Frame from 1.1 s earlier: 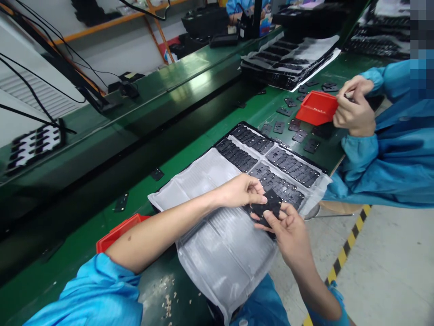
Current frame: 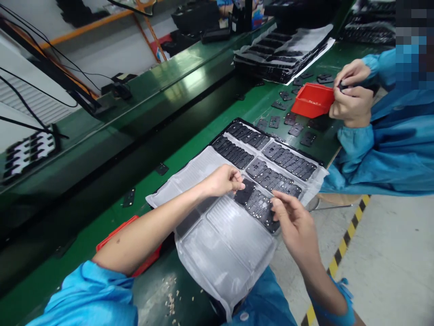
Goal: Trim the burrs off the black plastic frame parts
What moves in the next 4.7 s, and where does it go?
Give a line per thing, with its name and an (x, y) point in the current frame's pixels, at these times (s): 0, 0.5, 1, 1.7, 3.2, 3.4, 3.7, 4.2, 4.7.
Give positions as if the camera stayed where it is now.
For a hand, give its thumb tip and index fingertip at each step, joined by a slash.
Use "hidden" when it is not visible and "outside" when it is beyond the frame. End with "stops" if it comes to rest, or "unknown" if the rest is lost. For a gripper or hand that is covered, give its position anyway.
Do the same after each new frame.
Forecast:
black plastic frame part: hidden hidden hidden hidden hidden (41, 263) outside outside outside
left hand: (248, 189)/(241, 187) (258, 217)/(259, 192) (248, 235)/(262, 201) (251, 234)/(261, 201) (79, 228)/(77, 222) (48, 268)/(48, 268) outside outside/(138, 325) outside
right hand: (273, 199)/(271, 195) (259, 230)/(253, 216) (267, 240)/(259, 225) (265, 233)/(257, 219) unknown

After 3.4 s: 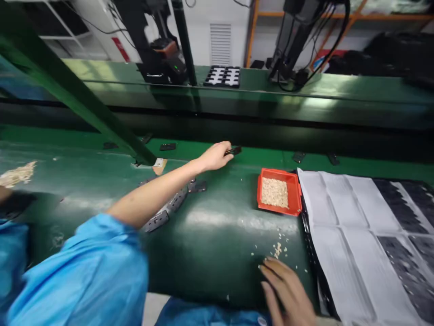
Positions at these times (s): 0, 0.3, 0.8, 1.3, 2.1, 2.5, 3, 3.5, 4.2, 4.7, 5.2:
black plastic frame part: (233, 150) (207, 205) (267, 247) (277, 265) (266, 243) (269, 242) (274, 243) (279, 244) (285, 248) (282, 247) (279, 241)
left hand: (232, 156)/(230, 156) (208, 211)/(206, 211) (258, 244)/(261, 243) (271, 275)/(265, 257) (255, 232)/(253, 247) (258, 238)/(256, 247) (261, 237)/(259, 248) (272, 238)/(267, 253) (279, 241)/(272, 258) (277, 240)/(272, 259) (271, 237)/(267, 248)
right hand: (256, 285)/(245, 270) (224, 284)/(226, 250) (285, 260)/(285, 238) (280, 268)/(278, 253) (267, 249)/(264, 246) (270, 247)/(267, 245) (275, 248)/(272, 246) (292, 253)/(291, 245) (298, 256)/(294, 250) (297, 252)/(292, 248) (296, 248)/(297, 241)

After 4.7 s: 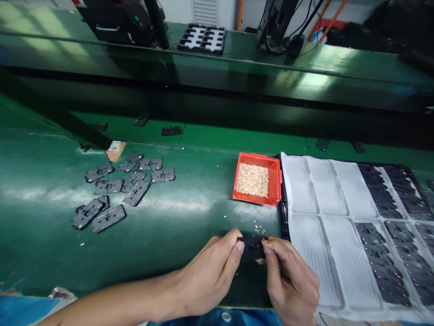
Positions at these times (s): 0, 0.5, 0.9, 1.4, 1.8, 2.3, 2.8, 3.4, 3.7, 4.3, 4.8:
black plastic frame part: (252, 246) (250, 238) (264, 232) (260, 234) (260, 241) (257, 243) (251, 243) (249, 248) (243, 248) (232, 245) (221, 241)
left hand: (245, 240)/(239, 261) (241, 234)/(234, 248) (229, 239)/(238, 239) (250, 237)/(248, 247) (250, 240)/(246, 254) (246, 242)/(244, 256) (237, 232)/(233, 252) (234, 234)/(230, 256) (231, 230)/(223, 250) (217, 231)/(212, 253) (208, 230)/(201, 253)
right hand: (270, 249)/(263, 247) (269, 245)/(271, 236) (269, 239)/(268, 239) (272, 239)/(268, 230) (272, 237)/(265, 235) (269, 236)/(262, 240) (261, 242)/(260, 244) (257, 250)/(258, 250) (250, 252)/(249, 244) (241, 245)/(237, 239) (231, 231)/(226, 236)

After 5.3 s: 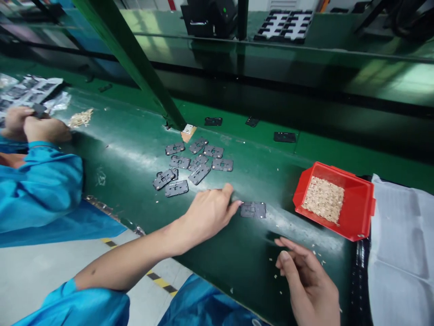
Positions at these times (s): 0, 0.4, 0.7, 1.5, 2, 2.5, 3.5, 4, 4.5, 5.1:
black plastic frame part: (176, 188) (178, 188) (177, 191) (306, 259) (302, 260) (299, 262) (323, 274) (330, 283) (322, 278) (318, 264)
left hand: (234, 201)/(228, 196) (175, 194)/(169, 189) (174, 195)/(168, 191) (278, 248)/(307, 233) (297, 244)/(294, 260) (291, 239)/(292, 256) (323, 271)/(309, 280) (334, 278)/(315, 291) (327, 272)/(310, 288) (316, 256)/(300, 271)
right hand: (283, 254)/(281, 243) (265, 258)/(258, 245) (274, 261)/(270, 247) (310, 268)/(304, 252) (303, 272)/(300, 257) (301, 275)/(296, 259) (332, 286)/(346, 281) (342, 292)/(356, 296) (339, 292)/(341, 289) (340, 294)/(335, 305)

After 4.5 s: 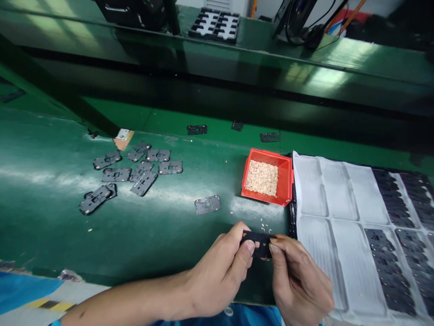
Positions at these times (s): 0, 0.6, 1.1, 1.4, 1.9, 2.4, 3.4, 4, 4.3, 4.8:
black plastic frame part: (258, 244) (253, 235) (253, 236) (252, 238) (250, 240) (250, 242) (246, 243) (247, 246) (248, 248) (250, 249)
left hand: (257, 239)/(250, 256) (249, 228)/(243, 246) (239, 229)/(240, 246) (240, 225)/(236, 246) (237, 227)/(236, 247) (236, 228)/(235, 250) (234, 234)/(234, 255) (236, 241)/(238, 259) (238, 246)/(238, 261) (239, 249)/(242, 263)
right hand: (274, 249)/(272, 247) (274, 251)/(271, 261) (270, 248)/(257, 231) (262, 249)/(253, 246) (262, 252)/(253, 244) (260, 252)/(252, 240) (258, 236)/(251, 238) (259, 235)/(256, 244) stops

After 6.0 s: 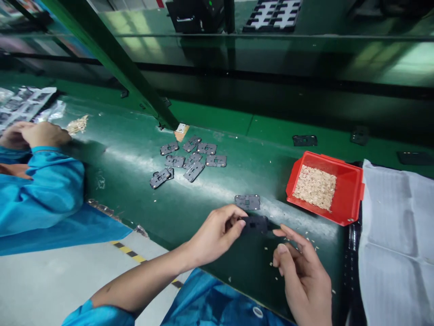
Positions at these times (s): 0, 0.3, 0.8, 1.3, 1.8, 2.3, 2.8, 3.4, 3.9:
black plastic frame part: (258, 225) (248, 207) stops
black plastic frame part: (304, 140) (304, 140) (324, 138) (328, 127) (319, 264) (307, 262) (303, 259) (307, 261) (310, 261)
left hand: (245, 221)/(247, 225) (237, 206)/(240, 203) (310, 145)/(306, 141) (314, 143)/(311, 143) (298, 253)/(294, 258) (284, 235)/(279, 252) (278, 237)/(277, 248) (280, 234)/(278, 249) (279, 240)/(280, 251)
right hand: (282, 245)/(280, 230) (284, 250)/(274, 253) (284, 252)/(269, 248) unknown

